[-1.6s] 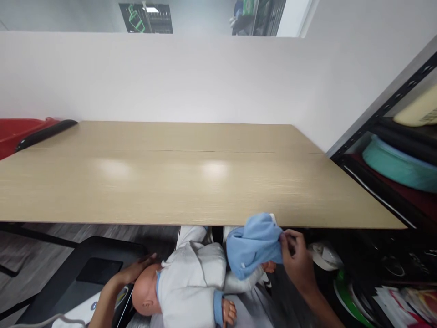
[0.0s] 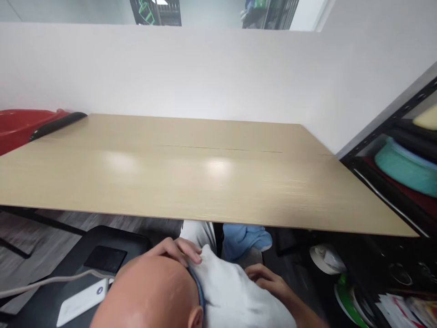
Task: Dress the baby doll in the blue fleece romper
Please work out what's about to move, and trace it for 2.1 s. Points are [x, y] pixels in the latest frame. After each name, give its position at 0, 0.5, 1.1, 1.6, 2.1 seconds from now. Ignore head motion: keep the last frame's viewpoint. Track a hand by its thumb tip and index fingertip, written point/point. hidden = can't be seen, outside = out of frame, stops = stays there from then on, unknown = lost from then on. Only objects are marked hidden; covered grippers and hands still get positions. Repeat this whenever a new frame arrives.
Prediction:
baby doll in white outfit: [222, 296] [223, 239] [224, 183] [219, 172] [218, 162]

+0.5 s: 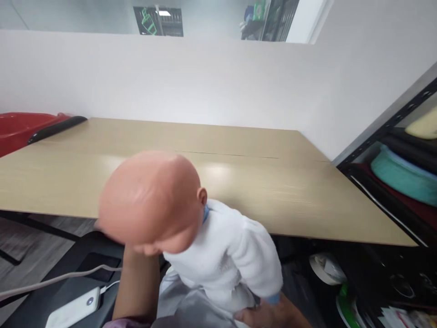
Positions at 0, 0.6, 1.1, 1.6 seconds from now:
baby doll in white outfit: [218, 247] [220, 189] [215, 177] [216, 167]

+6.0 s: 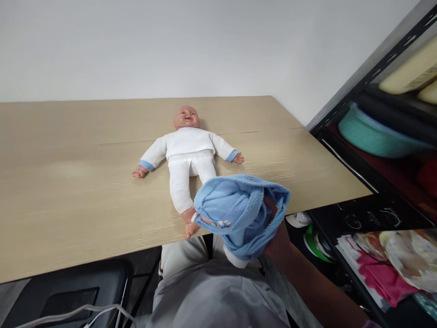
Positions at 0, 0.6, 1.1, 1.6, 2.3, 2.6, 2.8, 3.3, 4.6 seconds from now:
blue fleece romper: hidden hidden [235, 220] [223, 221] [231, 205] [237, 204] [244, 209] [228, 214] [211, 232]

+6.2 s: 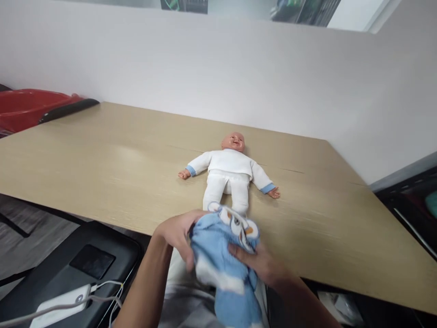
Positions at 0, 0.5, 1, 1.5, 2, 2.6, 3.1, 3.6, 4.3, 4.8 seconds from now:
blue fleece romper: [227, 256] [221, 282] [221, 266] [216, 252] [217, 241] [228, 221] [220, 221] [227, 227] [235, 228] [234, 228]
left hand: [196, 269]/[231, 238] [213, 277]/[228, 254] [205, 249]/[207, 240] [203, 242]/[206, 234] [210, 229]/[211, 216] [215, 222]/[219, 205] [203, 193]/[201, 197] [233, 201]/[229, 189] [244, 207]/[242, 202] [239, 224]/[246, 216]

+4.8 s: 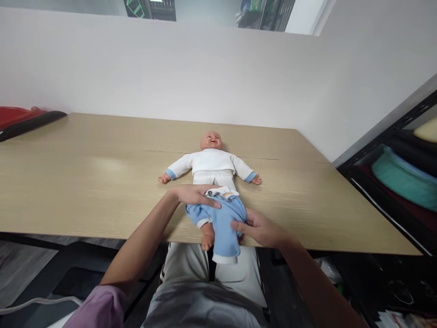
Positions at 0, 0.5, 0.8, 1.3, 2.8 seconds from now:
blue fleece romper: [220, 217] [221, 214] [223, 213] [231, 220] [238, 209]
left hand: [223, 212]/[230, 204] [223, 217]/[225, 213] [228, 208]/[232, 207] [234, 226]/[227, 221] [234, 208]/[247, 182]

